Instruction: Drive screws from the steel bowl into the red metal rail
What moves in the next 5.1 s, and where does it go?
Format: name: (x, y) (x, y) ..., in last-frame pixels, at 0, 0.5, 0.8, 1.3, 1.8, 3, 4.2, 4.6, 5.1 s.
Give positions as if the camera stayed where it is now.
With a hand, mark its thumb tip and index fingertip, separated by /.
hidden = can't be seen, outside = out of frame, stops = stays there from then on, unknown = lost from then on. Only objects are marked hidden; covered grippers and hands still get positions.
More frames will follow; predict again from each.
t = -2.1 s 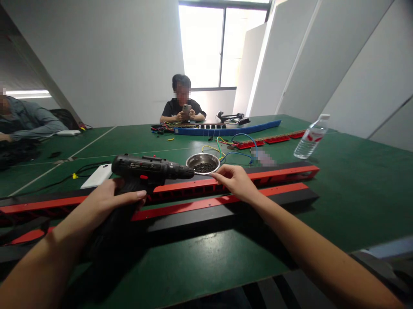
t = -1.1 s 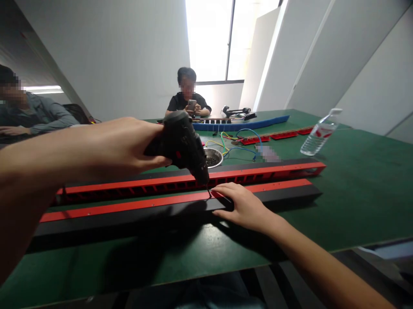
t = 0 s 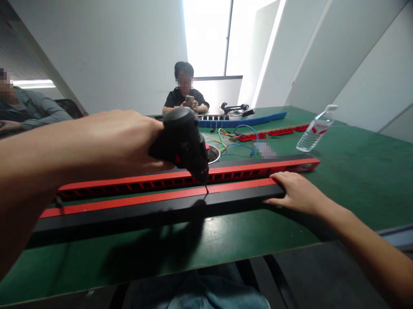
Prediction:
black cordless drill: hidden (107, 171) (146, 173) (161, 175) (160, 175) (154, 172) (157, 173) stops
red and black metal rail: (177, 203) (164, 203) (116, 209) (121, 204) stops
right hand: (264, 199)/(266, 181) (252, 203)/(260, 185) (227, 208)/(239, 188) (243, 159)/(232, 170) (228, 148)/(232, 163) (203, 153)/(205, 155) (226, 150)/(224, 159) (229, 148)/(227, 161) (226, 150)/(227, 165)

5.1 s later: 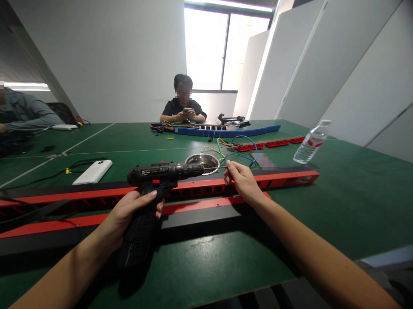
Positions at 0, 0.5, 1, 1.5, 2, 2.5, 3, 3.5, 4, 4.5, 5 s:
black cordless drill: (152, 187) (151, 188) (151, 188) (142, 174) (180, 149) (212, 141) (211, 144) (144, 184) (157, 185) (156, 188) (147, 185)
red and black metal rail: (100, 227) (100, 227) (100, 227) (100, 227) (100, 227) (100, 227) (100, 227) (110, 236) (84, 231) (78, 229) (78, 229)
small screw: (226, 164) (226, 165) (226, 165) (217, 194) (215, 204) (216, 205) (218, 205) hidden hidden hidden hidden
left hand: (160, 194)/(162, 197) (161, 195)/(161, 200) (161, 195)/(162, 201) (149, 188)/(152, 184) (184, 173)/(186, 150) (205, 151)/(197, 139) (208, 165)/(202, 143) (152, 207)/(158, 171) (167, 192)/(166, 198) (166, 197)/(166, 204) (160, 190)/(159, 195)
right hand: (228, 161)/(227, 176) (227, 163)/(229, 177) (225, 163)/(228, 175) (223, 202)/(217, 198) (222, 217)/(218, 195) (219, 224)/(217, 199) (245, 221)/(243, 195) (263, 216)/(256, 193) (234, 224)/(231, 198) (244, 163)/(233, 181) (211, 159)/(214, 164)

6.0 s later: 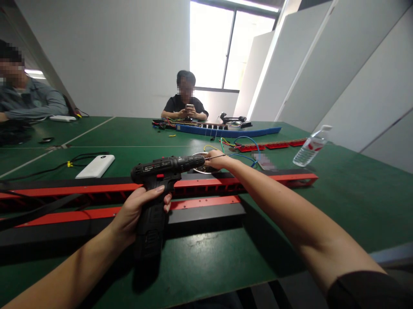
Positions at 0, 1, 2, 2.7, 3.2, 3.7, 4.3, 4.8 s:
black cordless drill: (156, 182) (161, 185) (164, 188) (164, 181) (184, 167) (232, 142) (234, 142) (182, 163)
red and black metal rail: (84, 223) (84, 223) (84, 223) (84, 223) (84, 223) (84, 223) (84, 223) (87, 232)
small screw: hidden (230, 167) (228, 170) (231, 177) (226, 200) (231, 202) (232, 202) hidden
left hand: (169, 189)/(167, 193) (174, 193)/(172, 198) (173, 198)/(173, 203) (180, 197)/(173, 201) (187, 188)/(189, 177) (229, 161)/(216, 132) (230, 155)/(214, 137) (190, 186)/(184, 173)
right hand: (205, 163)/(207, 164) (233, 167)/(238, 176) (234, 167)/(235, 176) (235, 176)/(237, 182) (239, 211)/(232, 200) (231, 222)/(230, 197) (230, 222)/(230, 196) (234, 228)/(232, 198)

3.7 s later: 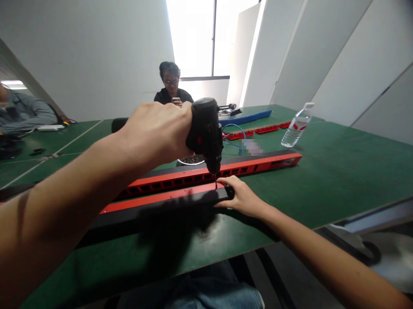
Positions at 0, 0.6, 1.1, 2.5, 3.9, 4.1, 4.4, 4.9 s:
black cordless drill: (203, 131) (204, 131) (156, 157) (131, 181) stops
red and black metal rail: (103, 219) (103, 219) (74, 228) (94, 219) stops
left hand: (200, 149)/(188, 123) (201, 143)/(187, 129) (164, 177)/(161, 166) (145, 186)/(147, 191) (143, 180)/(146, 187) stops
right hand: (216, 206)/(215, 184) (216, 206)/(215, 183) (219, 210)/(217, 184) (198, 137)/(207, 154) (190, 139)/(196, 147) (192, 141)/(195, 145) (192, 157)/(195, 156) (193, 158)/(195, 158)

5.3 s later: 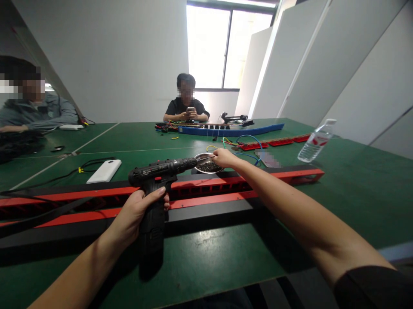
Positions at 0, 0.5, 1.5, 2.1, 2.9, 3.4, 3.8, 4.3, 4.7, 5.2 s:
black cordless drill: (154, 185) (156, 186) (160, 188) (160, 189) (160, 189) (159, 188) (159, 188) (158, 188) (160, 184) (162, 179)
small screw: hidden (221, 163) (226, 163) (225, 165) (225, 165) (225, 166) (225, 165) (224, 166) (224, 167) (234, 179)
left hand: (167, 189)/(168, 195) (169, 190)/(170, 198) (172, 196)/(173, 202) (170, 198)/(172, 202) (169, 197)/(172, 201) (166, 198)/(170, 200) stops
right hand: (210, 158)/(213, 162) (220, 164)/(220, 166) (225, 163)/(225, 174) (224, 164)/(225, 175) (223, 165)/(226, 176) (223, 165)/(226, 176) (223, 166)/(227, 177) (224, 166)/(228, 178) (224, 167)/(228, 177) (234, 180)/(236, 186)

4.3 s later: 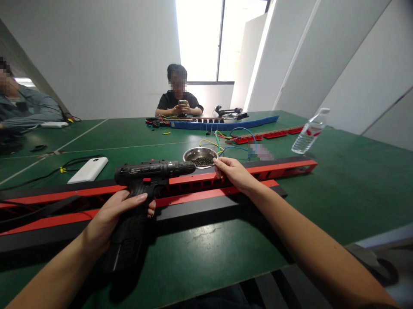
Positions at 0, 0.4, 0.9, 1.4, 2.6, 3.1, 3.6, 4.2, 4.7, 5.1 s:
black cordless drill: (140, 185) (141, 181) (142, 176) (166, 164) (149, 180) (149, 181) (149, 181) (151, 182) stops
small screw: (214, 160) (214, 160) (224, 173) (230, 190) (223, 161) stops
right hand: (214, 159)/(218, 172) (213, 161)/(218, 171) (224, 174)/(226, 181) (233, 192)/(228, 193) (223, 161)/(222, 166) (224, 161)/(223, 169) (224, 161)/(224, 171) stops

